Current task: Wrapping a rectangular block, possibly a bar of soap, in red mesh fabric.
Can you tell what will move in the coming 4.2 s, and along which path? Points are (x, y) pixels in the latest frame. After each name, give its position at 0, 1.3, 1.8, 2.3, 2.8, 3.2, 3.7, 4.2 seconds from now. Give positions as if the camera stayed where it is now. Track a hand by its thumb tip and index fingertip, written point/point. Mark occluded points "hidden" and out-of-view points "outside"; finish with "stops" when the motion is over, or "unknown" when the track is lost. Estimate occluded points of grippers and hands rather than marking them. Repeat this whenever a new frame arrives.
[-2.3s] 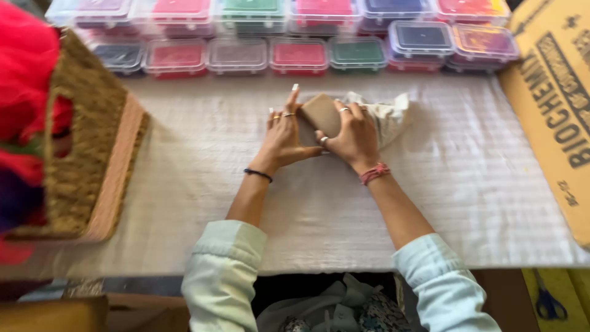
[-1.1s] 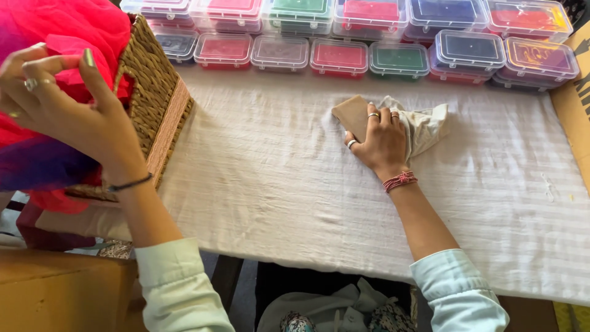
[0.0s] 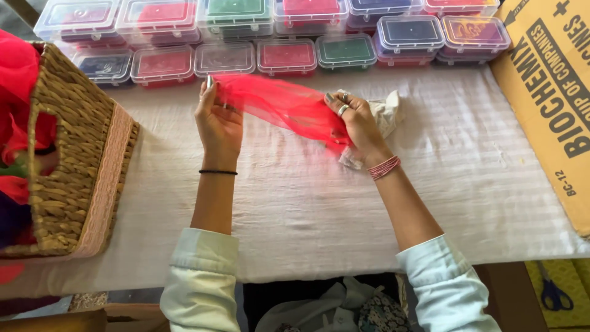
red mesh fabric piece: (281, 104) (295, 85) (295, 113) (300, 92) (296, 74) (296, 75) (323, 82) (302, 110)
left hand: (213, 86)/(211, 81) (223, 82)/(202, 51) (234, 95)/(209, 80) (220, 105)/(231, 75) (233, 98)/(232, 79) (216, 112)/(224, 100) (263, 97)/(243, 75) (263, 119)/(241, 91)
right hand: (330, 98)/(325, 105) (376, 71)/(369, 66) (355, 88)/(369, 75) (362, 93)/(356, 66) (361, 82)/(359, 76) (360, 89)/(357, 85) (304, 145)/(305, 145) (288, 189)/(285, 181)

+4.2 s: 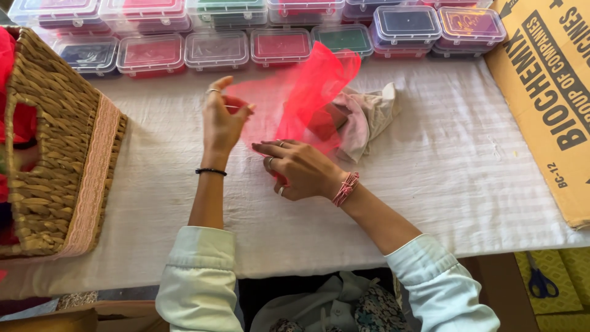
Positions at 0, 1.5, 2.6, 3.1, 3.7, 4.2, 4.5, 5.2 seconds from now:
brown soap bar: (323, 120) (323, 120) (321, 109) (315, 109) (326, 109) (348, 103) (348, 102) (356, 89)
red mesh fabric piece: (297, 100) (280, 113) (267, 104) (270, 103) (279, 100) (283, 92) (302, 89) (311, 119)
white cloth rag: (367, 118) (403, 103) (413, 95) stops
left hand: (255, 109)/(232, 79) (278, 124)/(230, 87) (281, 126)/(258, 94) (288, 132)/(264, 98) (281, 135)/(284, 103) (332, 149)/(310, 124) (317, 141)/(320, 133) (336, 197)/(352, 164)
right hand: (283, 181)/(280, 173) (422, 93)/(423, 79) (319, 142)/(343, 110) (303, 142)/(319, 86) (324, 141)/(325, 91) (346, 130)/(355, 89) (345, 127)/(357, 85) (329, 35)/(330, 37)

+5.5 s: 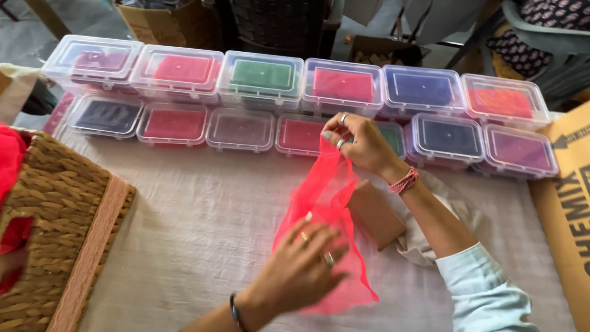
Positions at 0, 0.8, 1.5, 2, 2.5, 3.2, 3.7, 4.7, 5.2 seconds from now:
brown soap bar: (374, 215) (374, 215) (374, 215) (374, 215) (380, 228) (379, 237) (433, 234) (347, 276) (332, 289)
red mesh fabric piece: (323, 221) (313, 251) (315, 232) (320, 215) (321, 218) (319, 220) (333, 235) (350, 243) (339, 236)
left hand: (345, 280)/(342, 253) (309, 199)/(305, 191) (291, 192)/(288, 189) (303, 196)/(291, 185) (330, 242)/(323, 210) (323, 241)/(318, 223) (350, 317)/(359, 279) (316, 244)/(303, 221) (278, 226)/(272, 222)
right hand: (328, 131)/(328, 129) (361, 234)/(399, 196) (395, 162)/(398, 158) (378, 129)/(375, 125) (368, 242)/(389, 203) (373, 247)/(385, 212) (430, 241)/(449, 204) (357, 270)/(365, 219) (346, 268)/(352, 217)

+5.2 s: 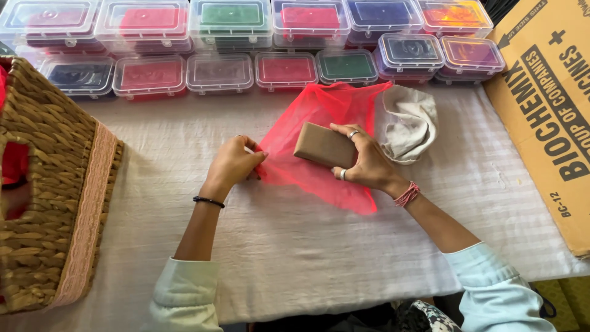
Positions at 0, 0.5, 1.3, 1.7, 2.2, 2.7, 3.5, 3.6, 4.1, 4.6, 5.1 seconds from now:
brown soap bar: (325, 147) (319, 143) (309, 126) (304, 123) (308, 147) (308, 147) (309, 149) (309, 149) (308, 146) (309, 147) (303, 151)
red mesh fabric piece: (323, 152) (319, 152) (312, 147) (309, 146) (307, 147) (317, 154) (312, 148) (311, 148) (317, 142) (317, 142) (315, 150)
left hand: (265, 153)/(259, 154) (266, 156)/(260, 156) (260, 153)/(254, 153) (253, 144)/(248, 147) (258, 159)/(248, 145) (266, 181)/(256, 181) (273, 106)/(266, 109) (271, 108)/(259, 107) (287, 131)/(264, 106) (308, 202)/(315, 194) (306, 236)/(318, 175)
right hand: (335, 172)/(332, 124) (328, 167)/(324, 123) (319, 153)/(316, 108) (311, 150)/(311, 107) (329, 208)/(327, 181) (377, 205)/(379, 195) (321, 177)/(307, 138) (320, 176)/(306, 138) (313, 169)/(300, 128) (312, 171)/(300, 129) (341, 201)/(328, 154)

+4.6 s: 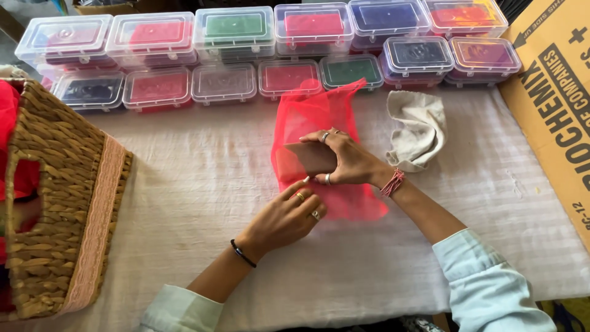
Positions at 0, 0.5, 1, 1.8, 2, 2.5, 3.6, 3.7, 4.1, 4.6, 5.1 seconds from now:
brown soap bar: (311, 158) (304, 162) (304, 162) (304, 162) (304, 162) (299, 162) (303, 166) stops
red mesh fabric piece: (321, 152) (317, 160) (317, 152) (310, 146) (309, 144) (293, 151) (304, 152) (305, 152) (309, 154) (310, 144) (314, 150)
left hand: (311, 214)/(318, 205) (308, 248)/(320, 186) (264, 200)/(258, 198) (294, 133)/(265, 112) (276, 116)/(271, 124) (292, 152)/(292, 136) (278, 147)/(284, 140) (279, 149)/(284, 140) (308, 221)/(296, 199) (281, 180)/(283, 170) (255, 177)/(251, 178)
right hand: (316, 181)/(303, 139) (343, 213)/(329, 165) (371, 175)/(365, 167) (352, 147)/(343, 144) (359, 165)/(347, 175) (312, 178)/(304, 148) (317, 188)/(304, 146) (318, 189)/(304, 146) (342, 234)/(324, 209) (338, 157)/(340, 156) (334, 166)/(338, 162)

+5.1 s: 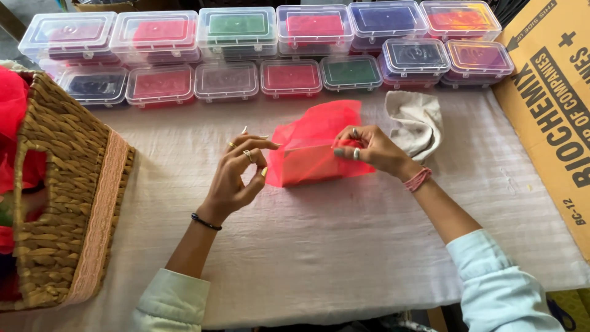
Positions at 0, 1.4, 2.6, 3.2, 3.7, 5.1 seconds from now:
red mesh fabric piece: (318, 146) (319, 136) (311, 134) (305, 137) (321, 131) (308, 149)
left hand: (262, 170)/(257, 172) (276, 151)/(283, 139) (319, 177)/(302, 139) (319, 179)/(299, 143) (331, 181)/(326, 139) (297, 168)/(274, 146)
right hand: (337, 161)/(341, 157) (335, 137)/(339, 135) (328, 89)/(327, 84) (301, 122)/(312, 91) (338, 94)/(339, 91) (317, 184)/(317, 151)

